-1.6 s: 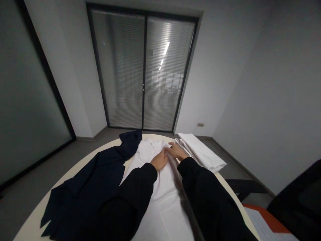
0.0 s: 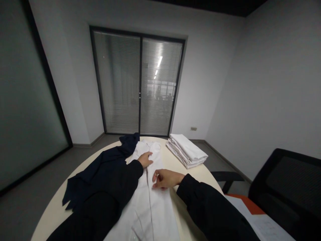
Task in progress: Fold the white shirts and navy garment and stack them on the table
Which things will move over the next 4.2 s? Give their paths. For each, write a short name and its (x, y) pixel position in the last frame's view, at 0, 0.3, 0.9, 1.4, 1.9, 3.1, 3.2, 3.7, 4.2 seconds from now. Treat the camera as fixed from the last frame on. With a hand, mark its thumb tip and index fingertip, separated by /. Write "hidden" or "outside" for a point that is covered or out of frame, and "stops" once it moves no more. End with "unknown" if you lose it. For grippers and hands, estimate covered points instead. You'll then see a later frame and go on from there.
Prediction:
white shirt: (149, 194) (145, 194) (144, 195) (142, 190) stops
left hand: (152, 163)/(153, 155) (148, 166)/(152, 158) (153, 171)/(157, 169) (143, 231)/(156, 223) (151, 224)/(171, 225) outside outside outside outside
right hand: (155, 188)/(153, 183) (154, 193)/(148, 192) (155, 191)/(151, 190) (149, 188)/(146, 183) (155, 181)/(151, 179) (157, 174)/(153, 169) (158, 175)/(153, 171) (157, 178)/(152, 168) (151, 180)/(149, 168)

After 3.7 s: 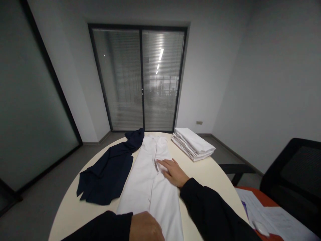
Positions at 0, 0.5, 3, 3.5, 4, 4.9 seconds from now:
white shirt: (152, 182) (151, 183) (156, 170) (158, 166) (157, 168) (148, 194)
left hand: outside outside (168, 200)/(173, 191) (163, 191)/(163, 169) (149, 151)/(148, 147) (136, 178)/(138, 172)
right hand: (163, 171)/(158, 161) (157, 173)/(155, 162) (165, 138)/(168, 140) (167, 132)/(165, 132) unknown

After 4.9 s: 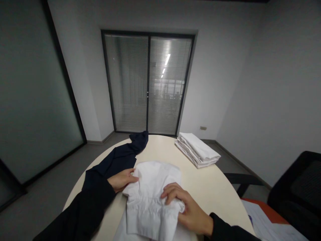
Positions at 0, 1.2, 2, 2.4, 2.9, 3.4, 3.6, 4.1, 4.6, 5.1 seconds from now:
white shirt: (153, 197) (161, 192) (163, 195) (163, 198) (164, 198) (165, 196) (165, 196) (166, 198) stops
left hand: (142, 180)/(143, 175) (149, 175)/(148, 171) (148, 183)/(150, 171) (145, 193)/(150, 180) (150, 160)/(146, 166) (150, 163)/(152, 161) (152, 161)/(154, 162) (150, 167)/(155, 159) (155, 165)/(155, 164) (153, 178)/(151, 166)
right hand: (168, 210)/(167, 207) (177, 206)/(170, 192) unknown

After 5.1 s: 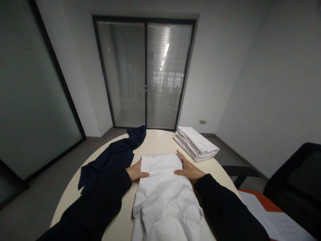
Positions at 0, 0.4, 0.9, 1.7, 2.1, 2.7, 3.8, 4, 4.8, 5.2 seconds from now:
white shirt: (165, 194) (163, 186) (161, 173) (161, 173) (161, 174) (162, 174) (160, 177) (160, 174) stops
left hand: (150, 173)/(148, 161) (147, 164)/(137, 155) (147, 162)/(140, 153) (147, 182)/(150, 169) (147, 191)/(149, 171) (148, 184)/(148, 173) (149, 198)/(149, 191) (150, 190)/(152, 183) (152, 190)/(151, 191) (154, 206)/(153, 198)
right hand: (176, 172)/(178, 150) (175, 162)/(181, 148) (176, 164)/(175, 158) (183, 192)/(174, 166) (182, 190)/(176, 176) (180, 179)/(180, 176) (181, 194)/(173, 187) (180, 188)/(170, 180) (175, 190)/(165, 185) (174, 198)/(166, 191)

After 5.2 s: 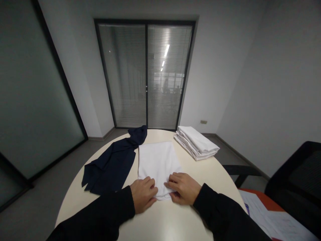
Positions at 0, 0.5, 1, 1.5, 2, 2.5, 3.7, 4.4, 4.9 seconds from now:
white shirt: (159, 169) (161, 171) (162, 180) (161, 178) (159, 180) (159, 183) stops
left hand: (154, 201)/(153, 194) (164, 206)/(165, 192) (162, 219)/(165, 211) (162, 222)/(165, 213) (162, 216)/(166, 211) (147, 149)/(145, 146) (150, 153)/(152, 147) (158, 213)/(171, 190) (185, 231)/(195, 209)
right hand: (174, 194)/(166, 187) (176, 193)/(171, 192) (183, 157)/(183, 149) (179, 154)/(178, 152) (178, 157)/(174, 154) (177, 155)/(174, 152) (162, 166)/(160, 155) (165, 161)/(164, 153) (166, 160)/(166, 153)

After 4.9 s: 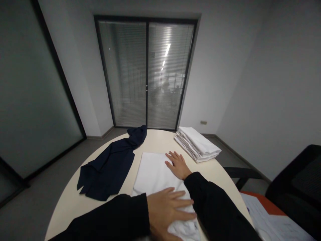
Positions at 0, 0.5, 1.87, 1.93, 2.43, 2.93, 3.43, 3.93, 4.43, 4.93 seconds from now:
white shirt: (160, 187) (160, 187) (161, 183) (161, 182) (161, 177) (162, 180) (160, 181) (165, 179) (166, 183) (168, 181)
left hand: outside/(198, 218) (167, 192)/(173, 179) (151, 164)/(149, 156) (150, 163)/(148, 154) (143, 169)/(147, 154) (142, 166)/(139, 164) (143, 158)/(143, 156) (140, 167)/(146, 154) (145, 168)/(148, 163) (160, 185)/(165, 170)
right hand: (166, 162)/(166, 154) (167, 162)/(167, 155) (180, 154)/(179, 147) (177, 158)/(177, 149) (178, 169)/(173, 157) (180, 166)/(177, 162) (175, 169)/(172, 165) (180, 168)/(187, 167) (180, 167)/(180, 165) (179, 167)/(178, 164)

